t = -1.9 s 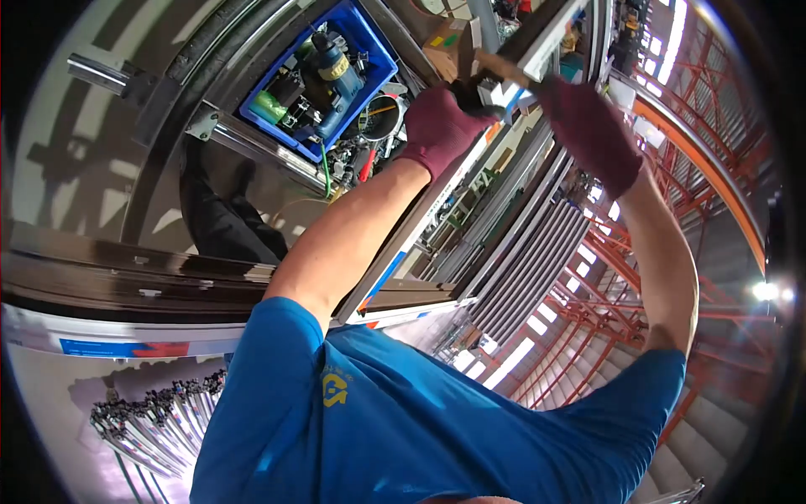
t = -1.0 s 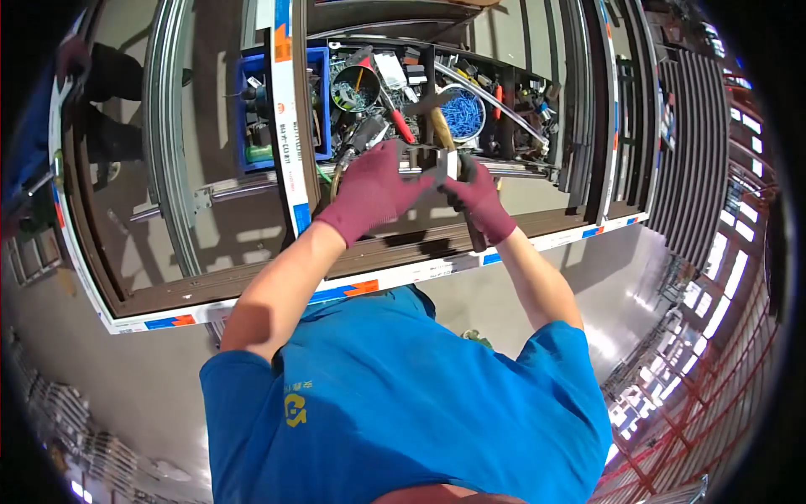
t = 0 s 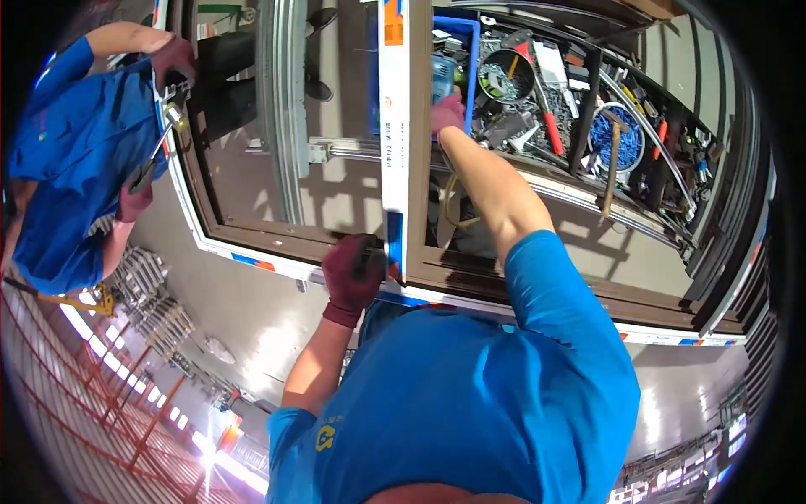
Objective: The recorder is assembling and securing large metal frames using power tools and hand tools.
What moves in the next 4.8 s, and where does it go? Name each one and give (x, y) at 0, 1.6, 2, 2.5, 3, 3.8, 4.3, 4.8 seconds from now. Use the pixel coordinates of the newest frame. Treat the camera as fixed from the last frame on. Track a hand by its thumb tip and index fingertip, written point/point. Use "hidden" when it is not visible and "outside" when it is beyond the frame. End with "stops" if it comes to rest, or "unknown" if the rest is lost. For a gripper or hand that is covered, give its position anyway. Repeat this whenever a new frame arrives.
blue power drill with yellow tape: (442, 78) (320, 119) (275, 229) (255, 156) (285, 55) (317, 46) (330, 39) (310, 55)
left hand: (379, 254)/(375, 241) (329, 158)/(318, 138) (274, 264)/(274, 215) (255, 172)/(273, 166) (265, 68)/(291, 73) (300, 58)/(316, 49) (304, 59)/(323, 54) (297, 71)/(315, 71)
right hand: (418, 109)/(451, 98) (460, 138)/(445, 136) (325, 201)/(321, 173) (288, 139)/(294, 131) (426, 124)/(460, 83) (438, 135)/(461, 96) (450, 143)/(457, 107) (429, 135)/(448, 92)

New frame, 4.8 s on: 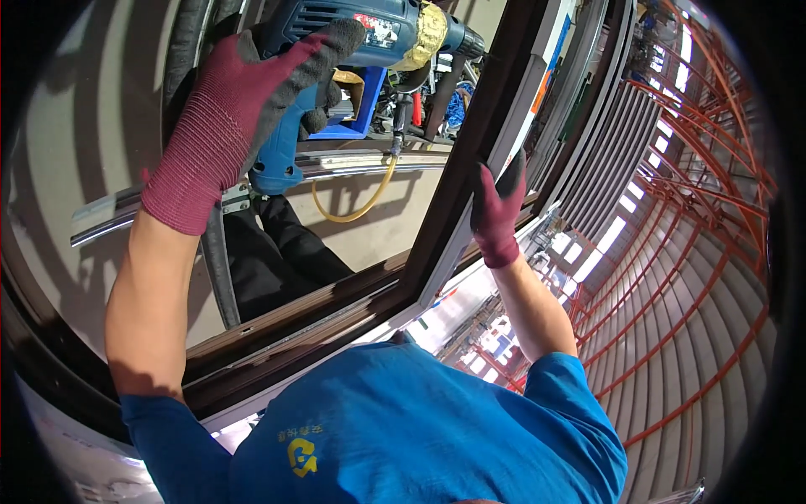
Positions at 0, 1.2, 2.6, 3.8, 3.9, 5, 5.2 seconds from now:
blue power drill with yellow tape: (365, 34) (364, 30) (378, 37) (402, 23) (398, 23) (432, 33) (414, 35)
left hand: (312, 50)/(277, 49) (311, 57)/(292, 29) (349, 63)/(305, 52) (342, 38)/(303, 27) (339, 38)/(299, 26) (401, 46)/(364, 41) (378, 52)/(342, 49)

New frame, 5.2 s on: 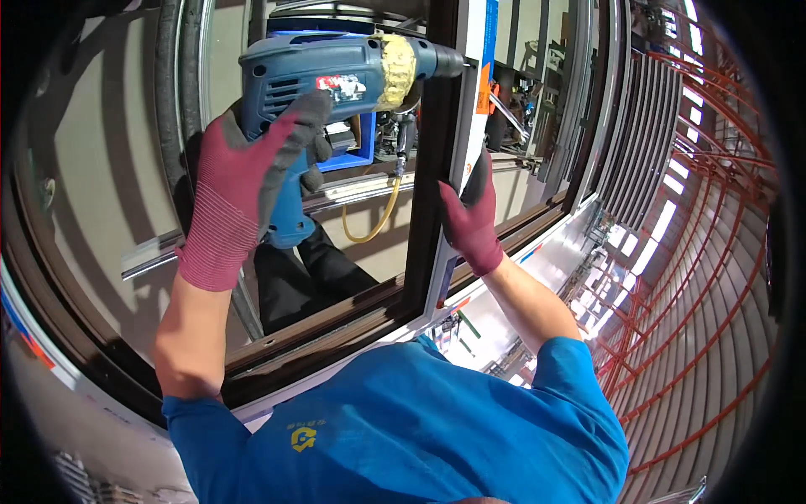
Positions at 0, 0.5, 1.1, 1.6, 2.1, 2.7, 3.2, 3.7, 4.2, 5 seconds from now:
blue power drill with yellow tape: (330, 83) (252, 98) (232, 223) (297, 283) (339, 262) (303, 162) (279, 146) (263, 157) (247, 163) hidden
left hand: (295, 114)/(281, 112) (185, 149)/(201, 138) (174, 250)/(230, 197) (289, 310)/(256, 269) (337, 275)/(302, 270) (280, 214)/(278, 208) (274, 209)/(273, 203) (259, 211)/(259, 204) (238, 208)/(238, 201) (284, 188)/(278, 185)
right hand: (441, 184)/(466, 140) (436, 177)/(466, 136) (417, 176)/(457, 125) (414, 212)/(427, 135) (433, 212)/(428, 157) (414, 146)/(408, 143) (415, 146)/(412, 140) (463, 131)/(472, 117) (408, 150)/(407, 144) (482, 151)/(481, 150)

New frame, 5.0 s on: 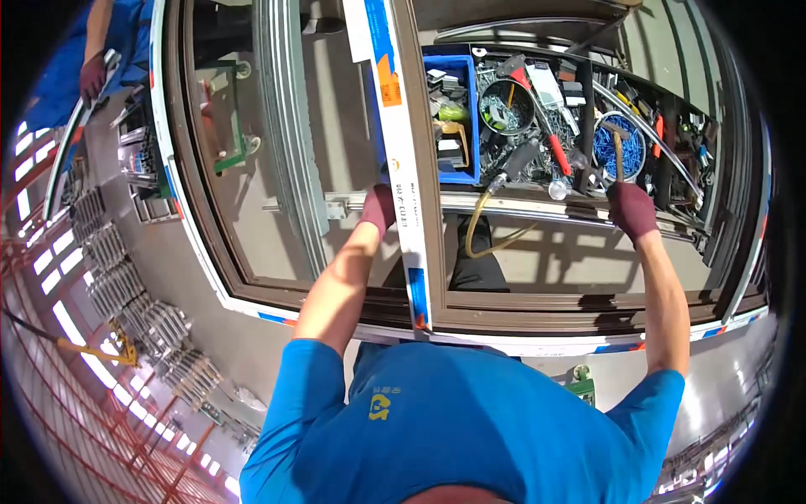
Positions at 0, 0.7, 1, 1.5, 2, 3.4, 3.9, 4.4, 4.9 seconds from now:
mallet with yellow plastic face and steel shaft: (594, 198) (526, 116) (467, 117) (478, 115) (492, 147) (532, 144) (581, 188) (620, 245) (642, 254)
left hand: (400, 190)/(402, 188) (411, 138)/(415, 140) (424, 141)/(419, 148) (439, 146)/(419, 151) (415, 145)/(409, 122) (412, 152)/(426, 99) (407, 153)/(431, 102) (401, 145)/(428, 99) (405, 150)/(421, 96)
right hand: (612, 195)/(614, 195) (496, 141)/(480, 157) (489, 156)/(476, 168) (503, 145)/(485, 167) (478, 197)/(473, 196) (460, 249)/(478, 237) (480, 285)/(500, 255) (505, 302)/(540, 290) (512, 322)/(545, 305)

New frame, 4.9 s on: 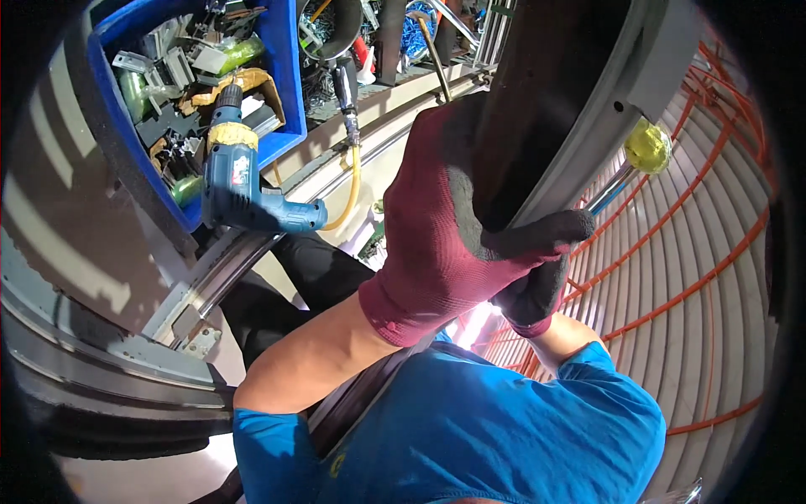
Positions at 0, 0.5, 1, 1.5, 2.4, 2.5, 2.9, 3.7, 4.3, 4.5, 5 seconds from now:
blue power drill with yellow tape: (236, 176) (236, 176) (236, 176) (200, 182) (175, 251) (173, 279) (265, 439) (459, 399) (468, 328) (469, 313) (467, 301)
mallet with yellow plastic face and steel shaft: (607, 194) (619, 196) (560, 156) (446, 100) (414, 85) (397, 83) hidden hidden hidden hidden hidden
left hand: (569, 244)/(501, 101) (571, 247)/(496, 105) (558, 208)/(474, 106) (212, 208)/(175, 208) (188, 267)/(180, 244) (192, 294)/(181, 268) (330, 463)/(301, 474) (425, 412)/(419, 376) (443, 343)/(475, 349) (461, 340)/(485, 339) (445, 334)/(466, 322)
right hand: (515, 260)/(527, 233) (531, 268)/(546, 244) (515, 236)/(518, 212) (524, 195)/(500, 217) (450, 107)/(446, 123) (430, 101)/(428, 116) (508, 155)/(497, 132) (570, 395)/(550, 392) (554, 302)/(541, 310) (543, 276)/(529, 277) (544, 263)/(529, 265)

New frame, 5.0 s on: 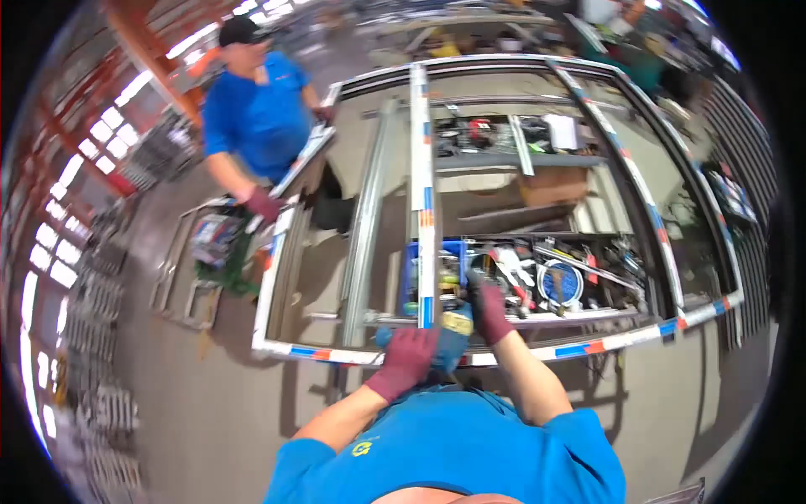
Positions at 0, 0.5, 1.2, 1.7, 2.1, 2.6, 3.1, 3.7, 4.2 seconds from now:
blue power drill with yellow tape: (450, 338) (443, 316) (418, 284) (418, 293) (421, 290) (421, 283) (422, 275) (414, 291) (417, 297)
small clear plastic case with label: hidden hidden hidden hidden (574, 319) (589, 278) (621, 258) hidden hidden
left hand: (426, 353)/(434, 331) (427, 334)/(432, 308) (430, 305)/(416, 270) (437, 307)/(422, 271) (442, 305)/(420, 270) (427, 303)/(421, 270) (431, 301)/(422, 267) (429, 306)/(410, 277) (432, 299)/(420, 285)
right hand: (468, 277)/(463, 282) (647, 303)/(640, 288) (598, 291)/(604, 286) (571, 317)/(579, 313) (576, 320)/(581, 313) (598, 275)/(596, 278) (633, 257)/(633, 247) (575, 297)/(575, 287) (512, 274)/(515, 263)

